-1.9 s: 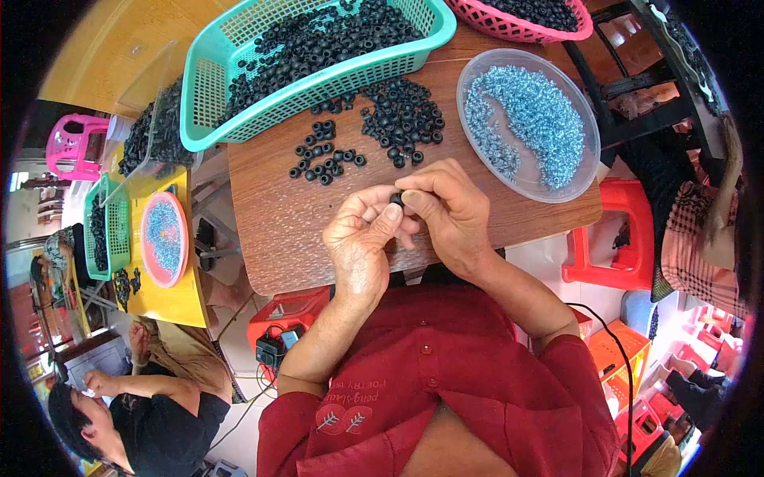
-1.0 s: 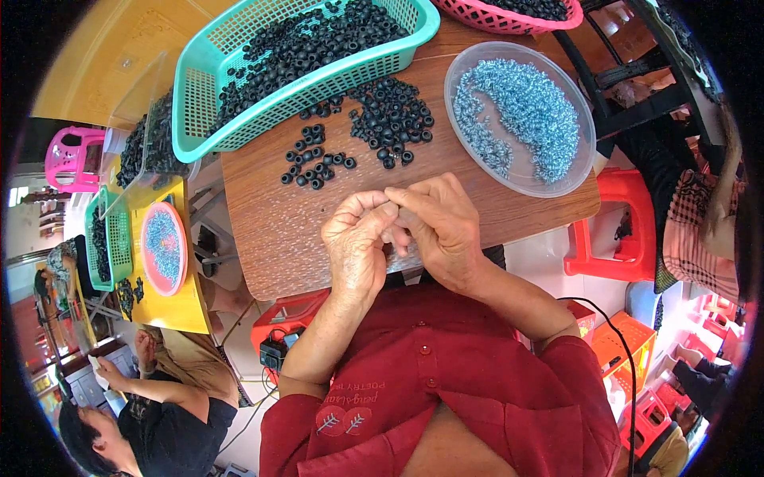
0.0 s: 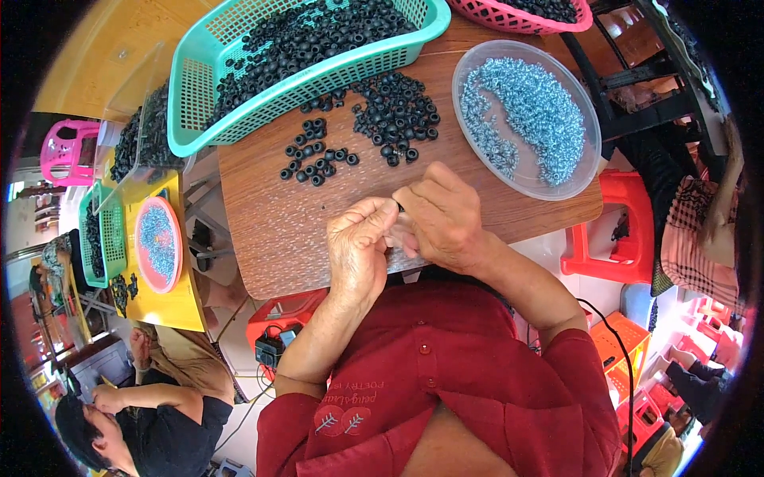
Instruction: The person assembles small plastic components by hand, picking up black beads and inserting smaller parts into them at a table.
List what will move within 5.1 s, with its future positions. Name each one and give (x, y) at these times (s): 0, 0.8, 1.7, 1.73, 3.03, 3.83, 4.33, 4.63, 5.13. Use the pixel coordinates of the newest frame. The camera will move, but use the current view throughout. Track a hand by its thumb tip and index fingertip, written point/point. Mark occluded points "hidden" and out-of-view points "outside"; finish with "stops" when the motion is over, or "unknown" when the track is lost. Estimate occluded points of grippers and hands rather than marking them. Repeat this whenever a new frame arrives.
black round bead: (399, 206) (513, 3) hidden hidden hidden hidden hidden hidden hidden
black round bead: hidden hidden (385, 186) (385, 187) (384, 203) (377, 201) stops
left hand: (387, 205)/(400, 208) (398, 170)/(394, 152) (378, 192)/(384, 176) (379, 194)/(383, 177) (381, 209)/(386, 191) (372, 206)/(380, 196) (376, 201)/(377, 192) unknown
right hand: (400, 223)/(399, 194) (500, 16)/outside (420, 184)/(417, 164) (416, 189)/(412, 170) (398, 217)/(393, 205) (400, 218)/(387, 205) (412, 170)/(402, 158) (408, 166)/(407, 161) (392, 197)/(396, 193)

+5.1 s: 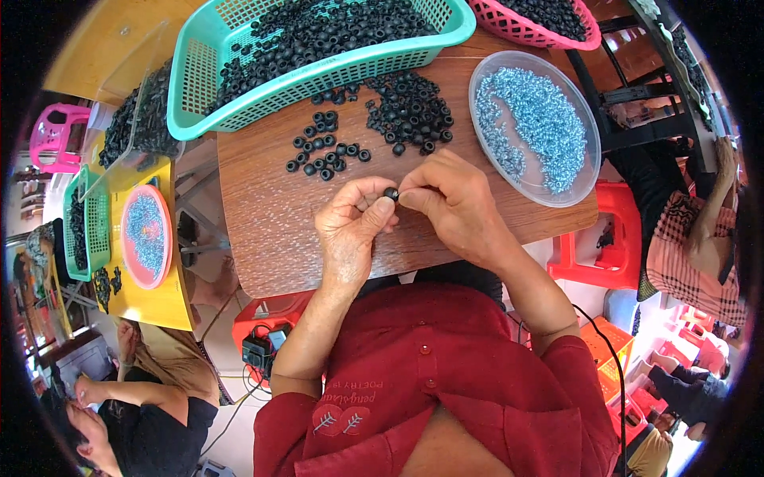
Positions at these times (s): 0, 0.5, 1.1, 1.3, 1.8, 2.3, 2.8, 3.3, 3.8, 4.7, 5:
left hand: (388, 201)/(387, 186) (383, 199)/(386, 184) (375, 197)/(383, 190) stops
right hand: (407, 197)/(411, 192) (402, 199)/(403, 199) (395, 178)/(404, 180) (387, 135)/(383, 127) (364, 129)/(368, 122) (373, 115)/(374, 112) (381, 121)/(373, 114) (383, 137)/(363, 131) (380, 136)/(373, 134) (379, 128)/(374, 126) (381, 128)/(370, 125)

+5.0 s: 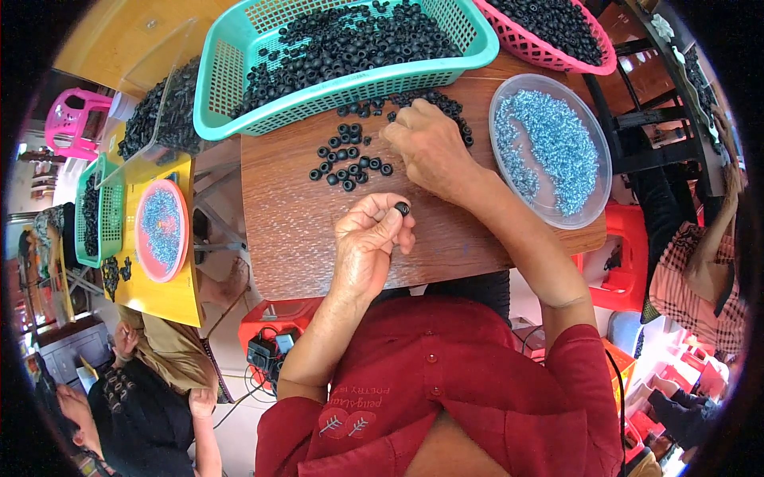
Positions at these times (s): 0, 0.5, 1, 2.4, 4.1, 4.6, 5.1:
black round bead: (399, 207) (397, 211) (394, 192) (428, 204) (429, 212) (438, 207) (432, 214)
small black plastic insert: hidden hidden (409, 197) (436, 203) hidden hidden hidden
right hand: (403, 144)/(393, 140) (379, 142)/(375, 138) (420, 208)/(426, 200) (444, 208)/(446, 198) (440, 227)/(442, 198) (438, 223)/(443, 194) (434, 227)/(434, 203)

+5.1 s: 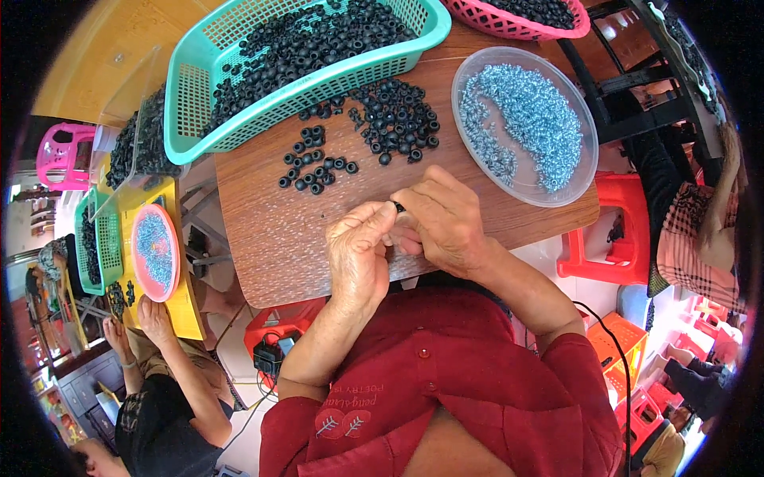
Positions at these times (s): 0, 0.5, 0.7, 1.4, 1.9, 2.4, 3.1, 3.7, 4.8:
black round bead: (399, 207) (400, 205) (444, 154) hidden hidden hidden hidden hidden hidden
black round bead: hidden hidden hidden hidden (371, 184) (378, 195) (377, 207) (371, 219) (382, 226)
left hand: (384, 205)/(400, 212) (383, 206)/(399, 215) (358, 208)/(355, 194) (336, 174)/(337, 157) (369, 191)/(366, 172) (382, 206)/(368, 190) (380, 217)/(371, 203) (374, 230)/(366, 212) (389, 239)/(381, 223)
right hand: (403, 219)/(398, 196) (404, 217)/(400, 193) (442, 166)/(446, 143) (500, 20)/outside (393, 185)/(388, 167) (396, 197)/(392, 188) (392, 212)/(392, 200) (387, 223)/(384, 208) (392, 232)/(395, 221)

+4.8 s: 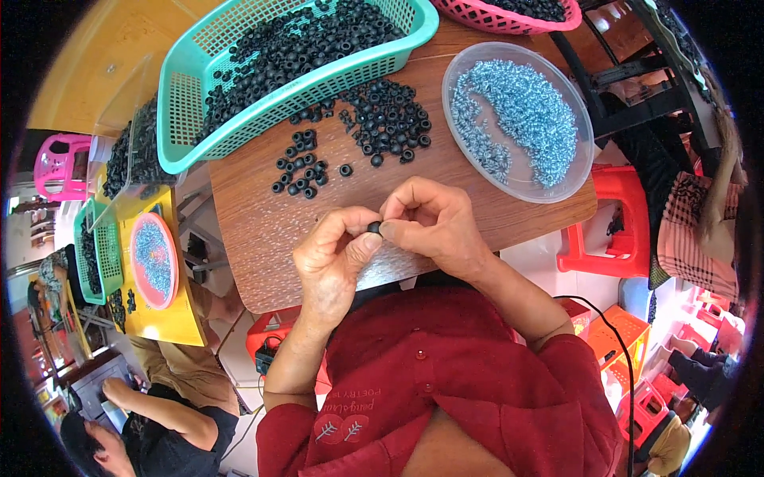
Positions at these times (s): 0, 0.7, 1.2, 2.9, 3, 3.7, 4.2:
black round bead: (375, 228) (377, 200) (378, 214) (393, 215) stops
left hand: (383, 240)/(374, 224) (360, 200)/(373, 197) (367, 214)/(378, 207) (383, 214)/(390, 210) stops
right hand: (385, 234)/(388, 223) (383, 252)/(373, 240) (543, 155)/(541, 147) (504, 154)/(500, 143) (502, 155)/(499, 144) (513, 152)/(514, 147) (508, 141)/(503, 130)

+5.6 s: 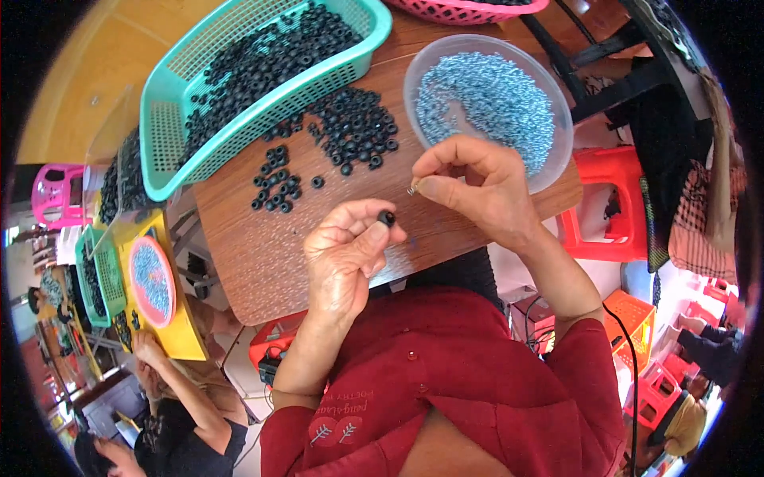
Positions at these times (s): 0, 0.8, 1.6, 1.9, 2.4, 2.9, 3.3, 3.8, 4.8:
black round bead: (386, 218) (375, 222) (334, 202) (336, 204) (343, 206) (358, 216) (372, 224) (375, 225) (382, 227)
tiny translucent insert: (412, 187) hidden hidden hidden hidden hidden (382, 222) (386, 219) hidden
left hand: (380, 224)/(383, 206) (372, 230)/(369, 211) (323, 206)/(338, 200) (327, 210)/(342, 202) (331, 216)/(349, 201) (347, 224)/(354, 212) (369, 234)/(366, 215) (372, 234)/(373, 213) (369, 230)/(380, 218)
right hand: (422, 192)/(418, 176) (388, 225)/(389, 209) (373, 243)/(359, 223) (375, 248)/(358, 232) (376, 251)/(363, 229) (387, 238)/(382, 223) (391, 229)/(383, 215) stops

